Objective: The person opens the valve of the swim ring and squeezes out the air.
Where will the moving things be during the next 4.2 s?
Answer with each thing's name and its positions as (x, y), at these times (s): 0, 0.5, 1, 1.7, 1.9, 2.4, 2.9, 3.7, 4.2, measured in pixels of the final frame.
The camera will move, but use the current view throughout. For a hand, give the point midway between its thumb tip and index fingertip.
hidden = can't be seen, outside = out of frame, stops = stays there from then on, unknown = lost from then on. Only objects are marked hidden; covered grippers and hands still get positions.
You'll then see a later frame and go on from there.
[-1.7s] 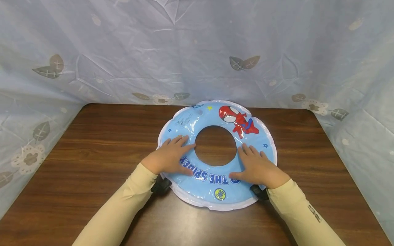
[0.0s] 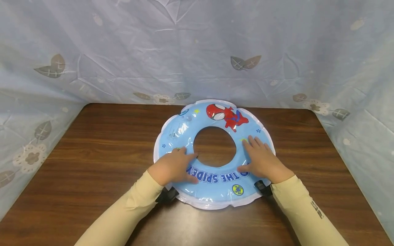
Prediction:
left hand: (198, 168) (197, 158) (197, 160) (198, 161) (199, 162) (196, 155) unknown
right hand: (240, 154) (234, 157) (232, 161) stops

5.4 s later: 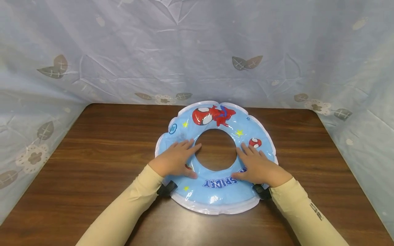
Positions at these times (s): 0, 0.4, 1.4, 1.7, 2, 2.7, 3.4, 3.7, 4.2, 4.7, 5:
left hand: (198, 160) (199, 161) (195, 161) (196, 162) (197, 160) (202, 167) (197, 166) (197, 167) (200, 165) (205, 164) (204, 165)

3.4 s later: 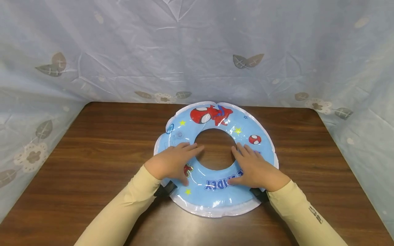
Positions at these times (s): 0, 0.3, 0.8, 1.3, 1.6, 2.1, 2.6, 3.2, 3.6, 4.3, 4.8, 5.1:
left hand: (197, 165) (197, 166) (200, 165) (205, 163) (205, 164) (206, 162) (206, 168) (202, 165) (201, 161) (187, 150) (193, 157) (194, 161)

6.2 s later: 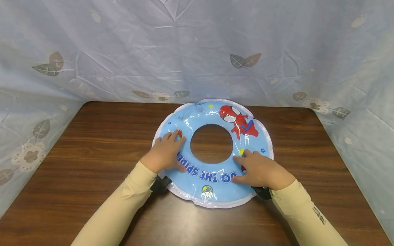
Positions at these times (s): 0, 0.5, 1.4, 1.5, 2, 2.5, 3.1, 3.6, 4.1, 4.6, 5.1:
left hand: (185, 153) (190, 153) (199, 163) unknown
right hand: (232, 171) (232, 168) (241, 151) (240, 151) (239, 154) (235, 157) (235, 152) (233, 153) (232, 154) stops

